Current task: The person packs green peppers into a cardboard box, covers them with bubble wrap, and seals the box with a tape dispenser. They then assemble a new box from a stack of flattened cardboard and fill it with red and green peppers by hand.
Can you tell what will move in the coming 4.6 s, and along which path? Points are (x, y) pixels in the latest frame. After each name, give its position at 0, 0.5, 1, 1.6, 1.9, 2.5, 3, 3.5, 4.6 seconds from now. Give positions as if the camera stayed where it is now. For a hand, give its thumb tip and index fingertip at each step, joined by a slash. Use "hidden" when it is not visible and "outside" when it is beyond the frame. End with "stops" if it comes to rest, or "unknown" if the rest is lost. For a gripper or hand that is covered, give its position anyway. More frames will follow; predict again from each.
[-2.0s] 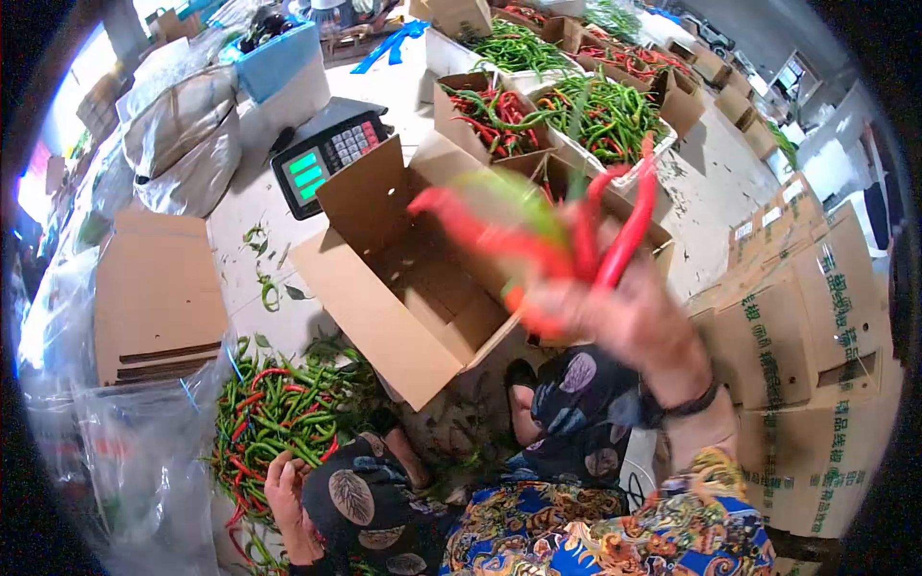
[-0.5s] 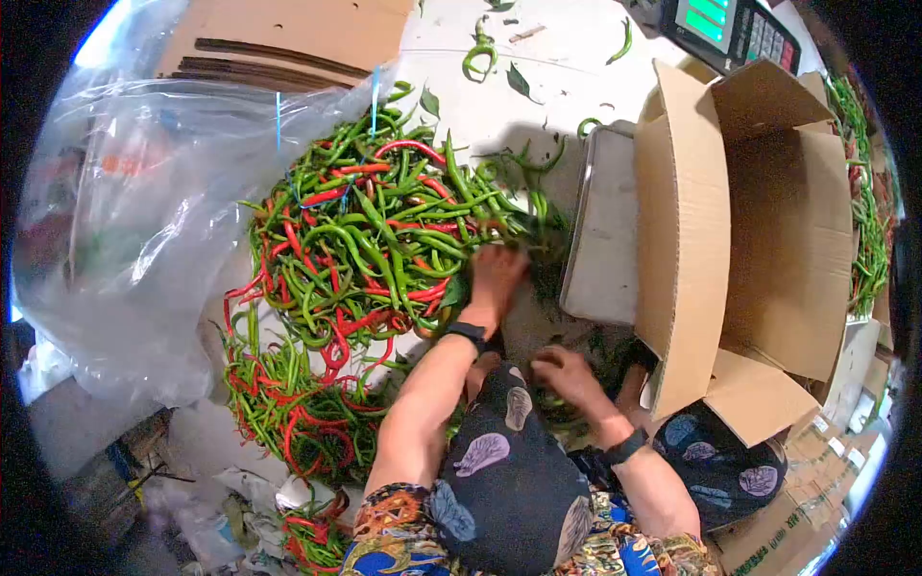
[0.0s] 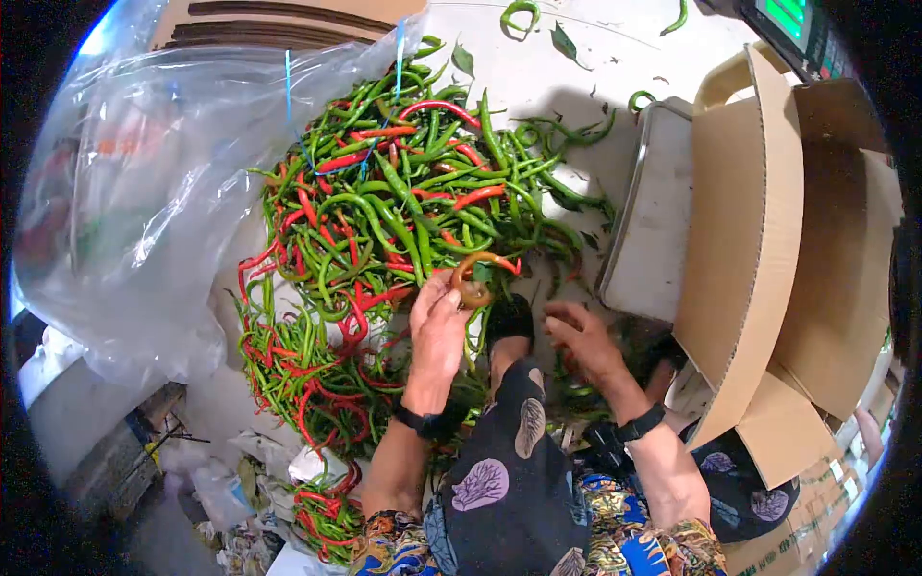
bunch of red and brownish peppers: (473, 274) (571, 301) (580, 291) (586, 306) (583, 320) (586, 316) (588, 318) (590, 300) (569, 289)
hooked orange-red pepper: (480, 194) (485, 198) (518, 245) (510, 330) hidden hidden hidden hidden hidden
curled green pepper: hidden hidden hidden hidden hidden (536, 243) (560, 220) hidden hidden
left hand: (457, 289)/(457, 270) (477, 213)/(468, 187) (484, 279)/(487, 263) (474, 347)/(479, 334) (515, 302)/(524, 285) (500, 227)/(505, 222) (538, 236)/(543, 229) (510, 245)/(516, 242) (528, 242)/(511, 211)
right hand: (548, 321)/(544, 310) (583, 285)/(572, 299) (576, 291)/(567, 269) (567, 306)/(560, 300) (566, 329)/(562, 317) (569, 322)/(567, 306) (571, 325)/(565, 313) (578, 306)/(568, 283) (567, 291)/(563, 281)

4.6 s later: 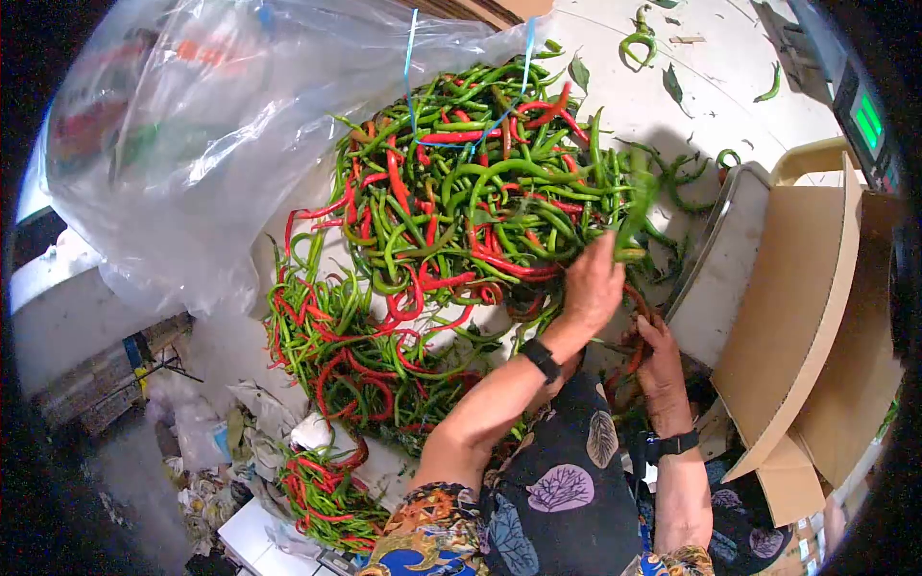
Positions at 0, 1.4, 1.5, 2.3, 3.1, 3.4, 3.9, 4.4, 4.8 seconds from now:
bunch of red and brownish peppers: (641, 317) (644, 319) (653, 316) (645, 294) (673, 302) (689, 304) (654, 314) (639, 316) (657, 313)
handful of long red peppers: (516, 268) (492, 244) (499, 246) (537, 251) hidden hidden hidden hidden hidden
thick red pepper: hidden hidden hidden hidden hidden hidden (502, 244) (496, 240) (545, 240)
left hand: (615, 264)/(609, 231) (503, 245)/(518, 232) (500, 252)/(519, 237) (555, 273)/(574, 261) (545, 272)/(552, 253) (537, 251)/(548, 236) (625, 335)/(634, 312) (499, 258)/(492, 248) (545, 258)/(549, 242)
right hand: (641, 318)/(636, 308) (630, 331)/(625, 322) (638, 327)/(633, 318) (618, 329)/(624, 313) (661, 322)/(658, 308) (673, 320)/(671, 303) (633, 331)/(634, 314) (632, 340)/(632, 308) (654, 335)/(656, 301)

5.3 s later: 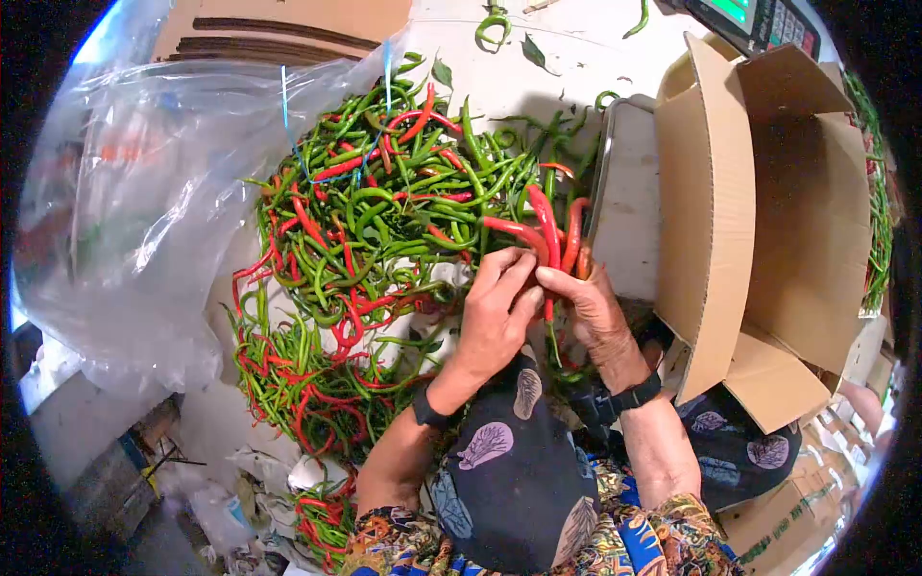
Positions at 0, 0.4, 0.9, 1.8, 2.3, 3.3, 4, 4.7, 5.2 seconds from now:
bunch of red and brownish peppers: (552, 245) (559, 242) (584, 265) (816, 367) (814, 405) (834, 443) (829, 333) hidden hidden
thick red pepper: (546, 223) (561, 239) hidden hidden hidden hidden hidden hidden hidden
left hand: (534, 290)/(530, 252) (529, 315)/(533, 278) (553, 396)/(506, 330) outside (403, 471)/(397, 451) (689, 551)/(701, 542) (548, 518)/(553, 491) (430, 368)/(429, 359) (449, 319)/(445, 306)
right hand: (543, 271)/(540, 242) (548, 301)/(542, 246) (535, 375)/(574, 295) (841, 502)/(867, 429) (825, 515)/(853, 452) unknown

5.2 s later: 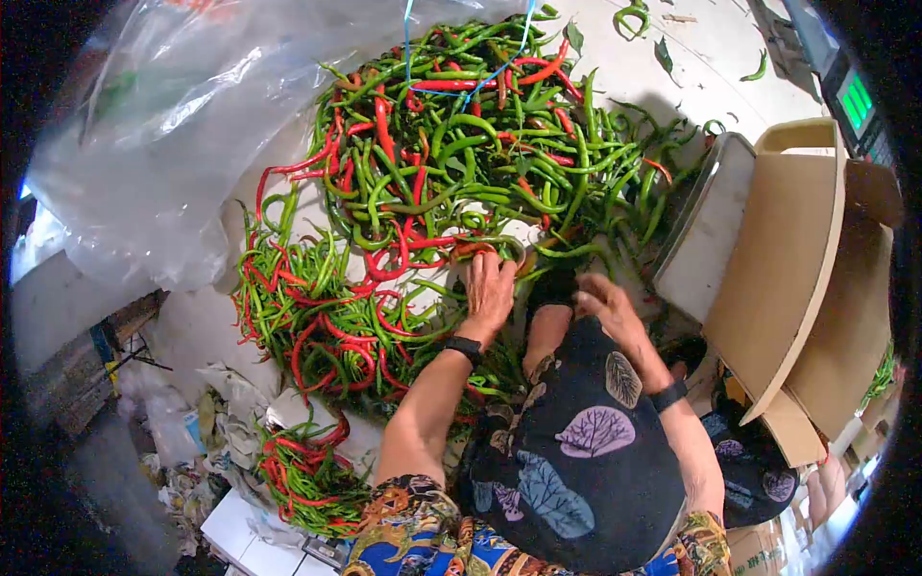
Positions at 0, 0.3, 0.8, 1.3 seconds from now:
olive and orange pepper: hidden (559, 252) (634, 245) (687, 238)
curved green pepper: (573, 252) (579, 258) (591, 269) (636, 281)
left hand: (508, 281)/(509, 266) (527, 270)/(529, 261) (562, 286)/(569, 276) (526, 238)/(531, 224)
right hand: (579, 299)/(578, 281) (613, 246)/(623, 233) (613, 270)/(630, 261) (679, 277)/(681, 251)

